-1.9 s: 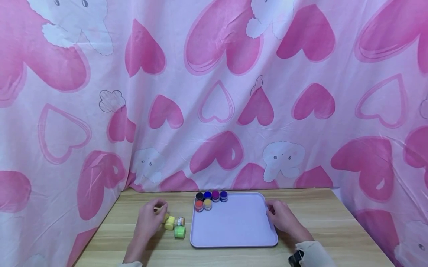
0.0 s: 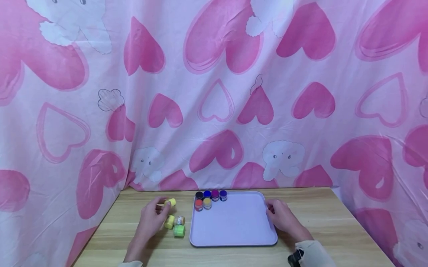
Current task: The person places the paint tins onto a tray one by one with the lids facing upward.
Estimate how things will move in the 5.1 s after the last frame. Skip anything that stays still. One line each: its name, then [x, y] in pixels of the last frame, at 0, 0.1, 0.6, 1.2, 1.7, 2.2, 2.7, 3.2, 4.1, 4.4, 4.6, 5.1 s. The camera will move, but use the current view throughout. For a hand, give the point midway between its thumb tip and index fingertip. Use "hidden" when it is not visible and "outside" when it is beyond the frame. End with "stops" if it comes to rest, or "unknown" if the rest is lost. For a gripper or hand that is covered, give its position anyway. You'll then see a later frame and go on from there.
yellow paint tin: [171, 202] [173, 202] [182, 200] [196, 197] [205, 196] [214, 198] [215, 200] stops
left hand: [169, 202] [171, 202] [182, 201] [194, 198] [204, 196] [215, 197] [218, 201] [216, 204] [202, 205] [192, 205] [187, 208] [181, 216]

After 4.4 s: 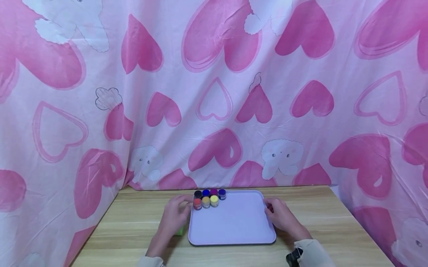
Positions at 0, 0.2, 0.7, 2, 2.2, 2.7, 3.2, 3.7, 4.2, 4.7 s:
tan paint tin: [178, 220] [178, 220] [178, 220] [184, 216] [188, 213] [202, 206] [212, 203] [220, 201] [223, 200] [223, 201]
left hand: [191, 205] [186, 207] [180, 215] [185, 213] [189, 211] [203, 206] [213, 202] [220, 202] [223, 201] [225, 203]

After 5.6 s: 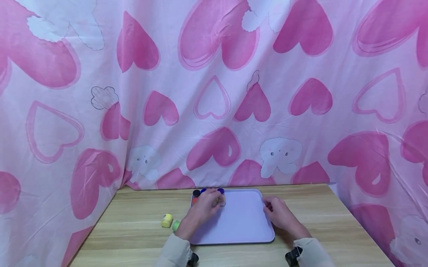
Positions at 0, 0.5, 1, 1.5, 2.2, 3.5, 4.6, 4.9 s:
yellow paint tin: [167, 220] [167, 220] [167, 220] [167, 220] [167, 219] [171, 216] [190, 207] [194, 208]
left hand: [222, 205] [210, 206] [191, 208] [175, 213] [172, 222] [173, 218] [193, 208] [196, 209]

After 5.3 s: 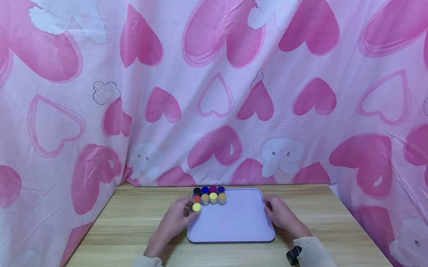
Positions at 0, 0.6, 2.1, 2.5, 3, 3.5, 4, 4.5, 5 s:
green paint tin: [180, 226] [180, 226] [180, 226] [180, 228] [180, 224] [181, 217] [190, 207] [203, 203] [206, 208]
left hand: [198, 211] [196, 210] [179, 224] [179, 226] [180, 224] [181, 220] [188, 207] [205, 207] [208, 212]

